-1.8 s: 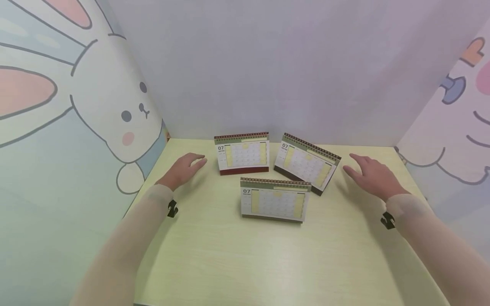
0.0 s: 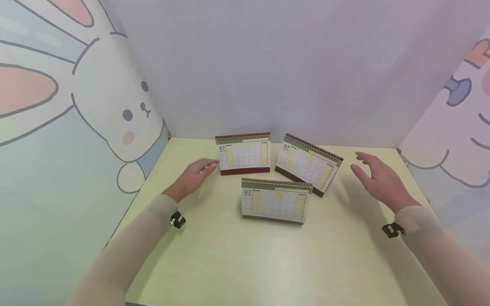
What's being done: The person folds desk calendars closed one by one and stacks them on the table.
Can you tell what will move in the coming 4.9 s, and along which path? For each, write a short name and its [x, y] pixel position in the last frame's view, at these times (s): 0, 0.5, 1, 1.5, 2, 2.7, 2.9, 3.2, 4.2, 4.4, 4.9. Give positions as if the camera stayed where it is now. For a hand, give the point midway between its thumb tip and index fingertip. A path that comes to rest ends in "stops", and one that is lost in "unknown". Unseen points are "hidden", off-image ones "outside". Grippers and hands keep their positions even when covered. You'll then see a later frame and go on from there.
left hand: [216, 164] [221, 165] [236, 158] [248, 166] [251, 168] [247, 182] [248, 183] [248, 183] [249, 181] stops
right hand: [358, 160] [358, 153] [331, 153] [310, 164] [306, 173] [305, 187] stops

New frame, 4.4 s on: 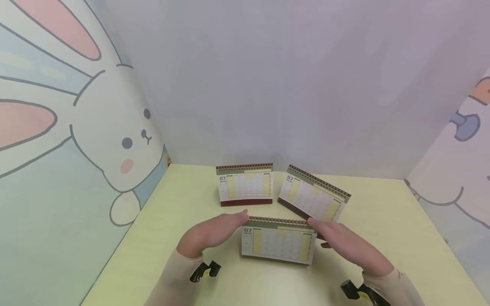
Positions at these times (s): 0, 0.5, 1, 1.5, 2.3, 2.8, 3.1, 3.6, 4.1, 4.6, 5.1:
left hand: [250, 217] [250, 214] [250, 215] [250, 213] [248, 207] [248, 207] [247, 204] [249, 197] [247, 197] [246, 197] [247, 201]
right hand: [309, 224] [310, 224] [309, 222] [309, 221] [313, 211] [311, 206] [312, 203] [315, 198] [321, 195] [322, 196] [321, 210]

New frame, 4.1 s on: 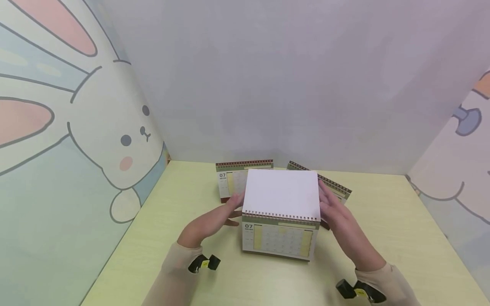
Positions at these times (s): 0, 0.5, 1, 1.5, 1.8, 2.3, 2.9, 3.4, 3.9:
left hand: [247, 193] [246, 194] [247, 198] [246, 198] [247, 197] [247, 198] [248, 196] [252, 201] [253, 203]
right hand: [322, 191] [322, 193] [321, 207] [323, 209] [322, 210] [324, 213] [324, 224] [322, 234] [324, 242]

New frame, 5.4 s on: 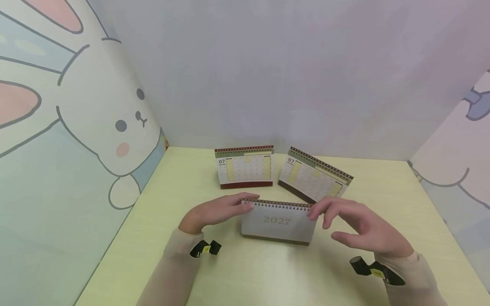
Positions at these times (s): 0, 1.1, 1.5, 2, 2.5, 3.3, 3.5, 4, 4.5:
white desk calendar with brown base: [278, 222] [279, 222] [279, 222] [280, 222] [281, 221] [283, 212] [282, 209] [280, 200] [278, 202]
left hand: [257, 203] [254, 213] [253, 213] [254, 213] [256, 212] [255, 205] [254, 203] [250, 193] [248, 190]
right hand: [333, 236] [317, 206] [314, 206] [314, 206] [313, 205] [312, 202] [311, 201] [308, 210] [308, 218]

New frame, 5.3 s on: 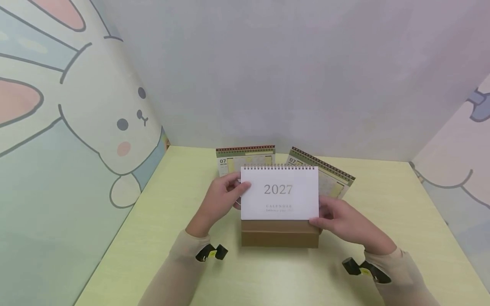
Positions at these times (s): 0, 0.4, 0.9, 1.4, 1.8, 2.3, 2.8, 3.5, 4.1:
white desk calendar with brown base: [279, 206] [280, 206] [280, 207] [279, 211] [279, 213] [279, 214] [279, 216] [278, 218] [277, 221]
right hand: [311, 218] [312, 219] [312, 221] [310, 221] [316, 222] [314, 223] [312, 225] stops

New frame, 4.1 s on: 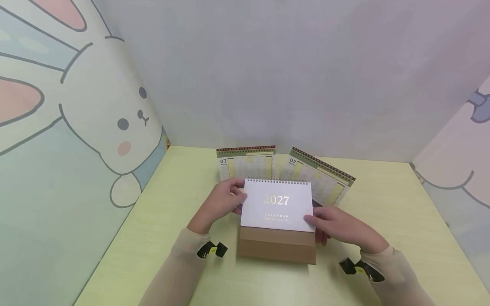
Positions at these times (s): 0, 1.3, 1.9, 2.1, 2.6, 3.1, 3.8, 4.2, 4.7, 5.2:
white desk calendar with brown base: [277, 221] [276, 226] [276, 226] [276, 226] [276, 227] [276, 228] [275, 230] stops
left hand: [246, 191] [246, 198] [246, 200] [246, 200] [246, 200] [245, 201] [246, 206] [247, 212] [247, 214] [246, 207]
right hand: [310, 229] [308, 234] [307, 235] [308, 235] [307, 235] [308, 235] [306, 238] [306, 238] [306, 238] [307, 234]

